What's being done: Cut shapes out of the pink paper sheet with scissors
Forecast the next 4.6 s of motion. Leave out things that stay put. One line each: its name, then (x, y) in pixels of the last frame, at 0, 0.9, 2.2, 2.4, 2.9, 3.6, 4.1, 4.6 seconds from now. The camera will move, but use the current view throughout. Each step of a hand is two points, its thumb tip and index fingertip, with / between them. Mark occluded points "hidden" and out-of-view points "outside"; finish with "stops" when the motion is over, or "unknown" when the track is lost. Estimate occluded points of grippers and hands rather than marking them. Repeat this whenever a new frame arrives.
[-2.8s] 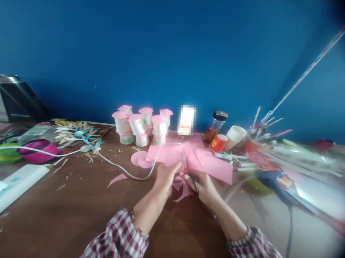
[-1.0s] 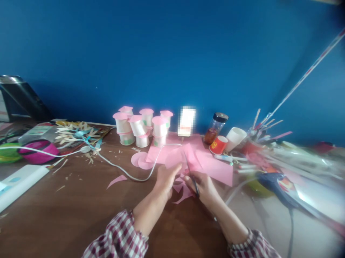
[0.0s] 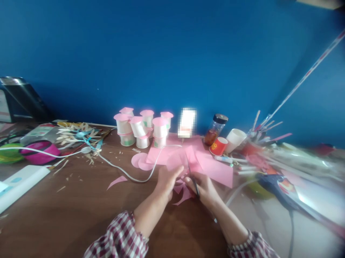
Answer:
black-handled scissors: (193, 179) (193, 178) (194, 178) (194, 178) (194, 178) (195, 177) (201, 175) (213, 168)
pink paper piece with rounded edge: (177, 158) (177, 159) (178, 159) (178, 159) (178, 159) (178, 160) (171, 157) (189, 175)
left hand: (185, 165)/(182, 166) (185, 165)/(182, 165) (185, 163)/(182, 165) (185, 164)/(182, 164) (187, 164)/(184, 165) (187, 165)/(183, 166) (177, 158)/(176, 161) (192, 181)/(194, 176)
right hand: (185, 179)/(186, 184) (185, 179)/(190, 187) (185, 180)/(190, 186) (185, 180)/(189, 187) (185, 180)/(187, 184) (187, 176)/(188, 182) (192, 175)/(192, 174) (207, 168)/(208, 155)

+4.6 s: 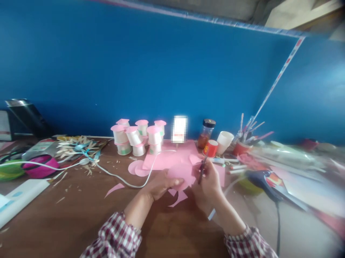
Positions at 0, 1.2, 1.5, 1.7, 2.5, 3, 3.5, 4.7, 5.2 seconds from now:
black-handled scissors: (203, 168) (191, 172) (187, 177) (183, 179) (183, 179) (184, 178) (184, 178) (181, 179) (181, 179)
pink paper piece with rounded edge: (181, 176) (170, 162) (168, 164) (167, 164) (168, 165) (169, 164) (169, 165) hidden (169, 164)
left hand: (183, 181)/(186, 177) (175, 165)/(173, 164) stops
right hand: (197, 169)/(198, 156) (183, 172)/(184, 168) (180, 176)/(180, 175) (177, 182)/(177, 177) (177, 181)/(177, 176) (176, 180)/(177, 174) (177, 180)/(178, 175) (174, 183)/(174, 183) (174, 183)/(177, 184)

